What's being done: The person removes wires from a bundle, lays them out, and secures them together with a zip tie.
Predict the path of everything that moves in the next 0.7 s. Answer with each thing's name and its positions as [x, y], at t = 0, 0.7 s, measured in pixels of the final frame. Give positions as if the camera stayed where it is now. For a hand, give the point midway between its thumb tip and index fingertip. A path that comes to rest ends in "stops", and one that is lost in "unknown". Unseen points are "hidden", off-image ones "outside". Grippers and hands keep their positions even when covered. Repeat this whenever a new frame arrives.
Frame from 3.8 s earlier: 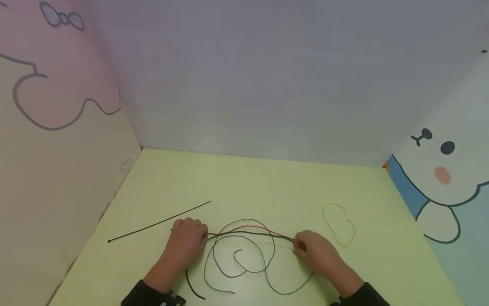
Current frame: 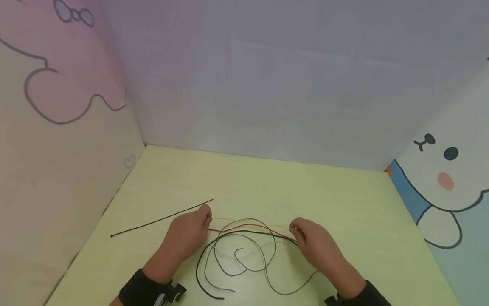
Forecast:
yellow wire: [251, 222] [246, 234]
left hand: [207, 221] [203, 235]
right hand: [290, 232] [284, 243]

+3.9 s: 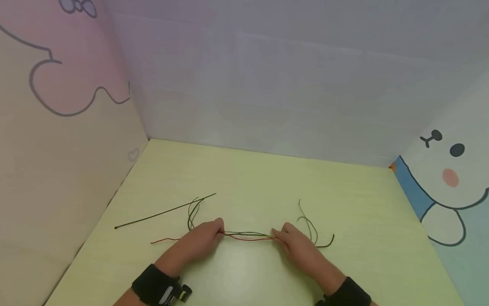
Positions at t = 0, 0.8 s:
left hand: [222, 236] [232, 251]

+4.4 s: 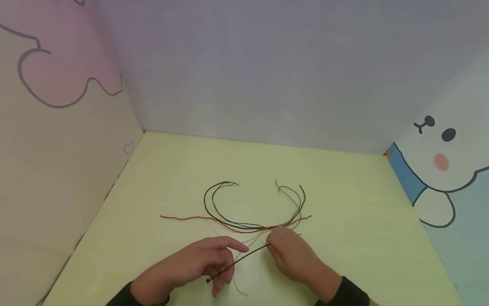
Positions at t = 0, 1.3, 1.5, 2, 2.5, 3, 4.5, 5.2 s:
bundle of black and red wires: [251, 228] [250, 227] [251, 228] [251, 229] [252, 229] [253, 238] [250, 231] [252, 231]
yellow wire: [241, 252] [241, 252] [241, 252] [241, 252] [241, 252] [241, 252] [249, 246] [252, 246]
black zip tie: [251, 252] [264, 255] [264, 255] [272, 238] [278, 238] [274, 228] [270, 236] [273, 239]
left hand: [237, 261] [263, 274] [266, 274] [276, 276] [277, 280] [278, 270] [272, 228] [276, 218]
right hand: [267, 246] [285, 223] [284, 228] [279, 222] [280, 226] [275, 212] [269, 215] [272, 222]

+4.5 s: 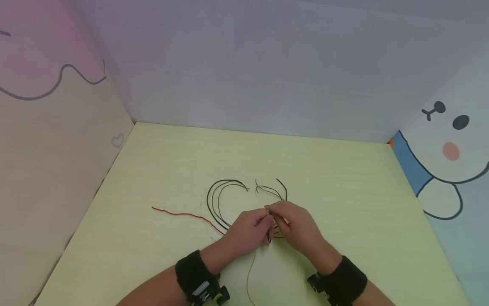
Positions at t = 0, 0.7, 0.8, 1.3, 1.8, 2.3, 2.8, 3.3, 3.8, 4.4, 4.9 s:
bundle of black and red wires: [248, 228] [250, 227] [250, 227] [251, 227] [250, 225] [251, 224] [258, 223] [262, 224] [255, 221] [251, 212] [246, 203]
yellow wire: [251, 268] [252, 267] [252, 267] [252, 269] [256, 268] [257, 267] [258, 265] hidden hidden hidden [280, 208]
black zip tie: [270, 234] [273, 238] [273, 237] [274, 229] [283, 239] [280, 256] [274, 259] [265, 258] [246, 250] [250, 238] [244, 242]
left hand: [272, 224] [276, 214] [277, 214] [275, 220] [271, 225] [268, 225] [267, 227] [250, 224] [235, 218] [236, 211] [236, 205]
right hand: [269, 211] [272, 218] [273, 218] [278, 230] [293, 251] [273, 229] [274, 227] [282, 228] [276, 223] [244, 235] [241, 238]

